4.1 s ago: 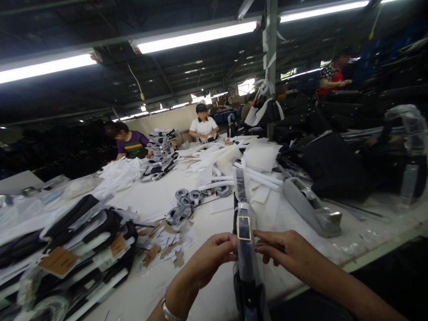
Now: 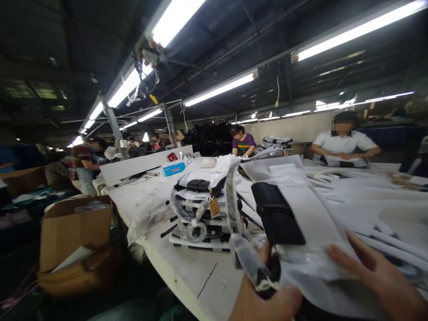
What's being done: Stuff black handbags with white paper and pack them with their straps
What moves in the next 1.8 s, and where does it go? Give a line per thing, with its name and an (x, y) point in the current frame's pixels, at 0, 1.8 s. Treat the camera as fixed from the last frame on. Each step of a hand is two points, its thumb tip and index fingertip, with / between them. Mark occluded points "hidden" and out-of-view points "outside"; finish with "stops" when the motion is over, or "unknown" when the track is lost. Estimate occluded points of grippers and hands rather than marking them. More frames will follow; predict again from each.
black handbag wrapped in white paper: (301, 232) (209, 182)
right hand: (327, 243)/(323, 223) (232, 195)/(238, 176)

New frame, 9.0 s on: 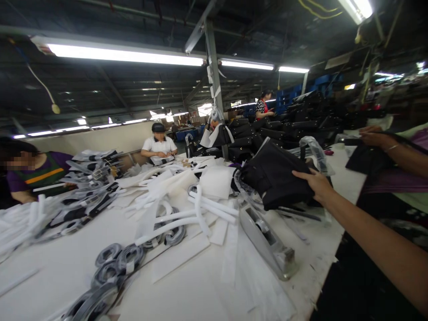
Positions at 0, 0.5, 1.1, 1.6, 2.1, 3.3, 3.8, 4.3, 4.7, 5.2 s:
black handbag with gold clasp: (278, 175) (180, 173) outside outside outside outside stops
white tissue paper sheet: hidden hidden hidden hidden hidden (130, 218) (133, 220) outside outside outside
right hand: (293, 169)/(295, 167) (253, 210)/(262, 180) outside outside outside (144, 252)/(149, 260) (134, 197)/(140, 193) outside outside outside

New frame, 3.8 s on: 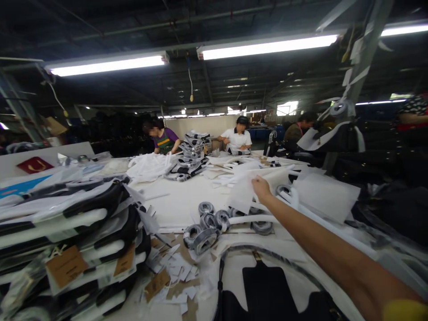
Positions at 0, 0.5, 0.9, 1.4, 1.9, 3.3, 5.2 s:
white tissue paper sheet: (246, 192) outside outside outside outside outside outside
right hand: (247, 174)/(249, 172) outside outside outside outside outside outside

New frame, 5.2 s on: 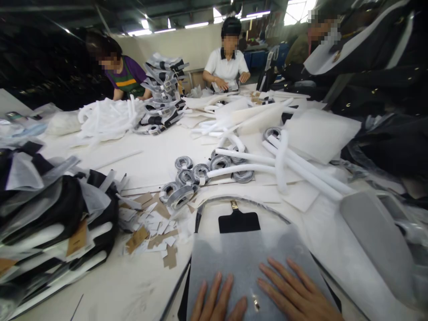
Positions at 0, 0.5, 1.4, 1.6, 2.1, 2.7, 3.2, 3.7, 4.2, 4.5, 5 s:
black handbag with gold clasp: (253, 281) (253, 281) (253, 281) (253, 281) (253, 281) (256, 279) (252, 279) (249, 276) (248, 272) (246, 270) (245, 265)
white tissue paper sheet: (254, 278) (244, 238) (241, 237) (242, 239) (251, 250) outside outside stops
right hand: outside/(260, 286) (275, 271)/(260, 249) (261, 240)/(252, 236) (263, 240)/(254, 241) (268, 289)/(260, 250) (242, 219)/(239, 208) (259, 287)/(245, 282) (267, 311)/(251, 293) (264, 307)/(249, 290) stops

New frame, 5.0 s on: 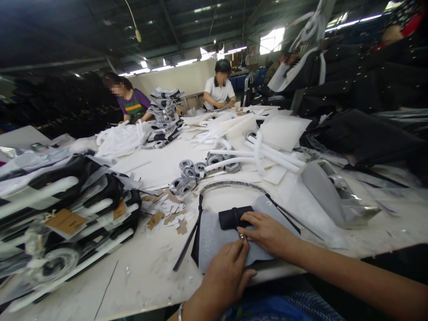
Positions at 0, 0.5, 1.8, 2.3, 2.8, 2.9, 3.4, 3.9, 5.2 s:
flat white foam strip: (236, 177) (236, 177) (236, 177) (237, 177) (233, 161) (232, 164) (236, 235) (239, 239) (243, 238)
right hand: (249, 236)/(237, 230) (242, 236)/(242, 241) (259, 154)/(261, 155) (251, 181)/(245, 173) (257, 168)/(247, 165) (260, 174)/(246, 168) (264, 244)/(244, 236) (265, 251)/(246, 242) (272, 161)/(266, 149)

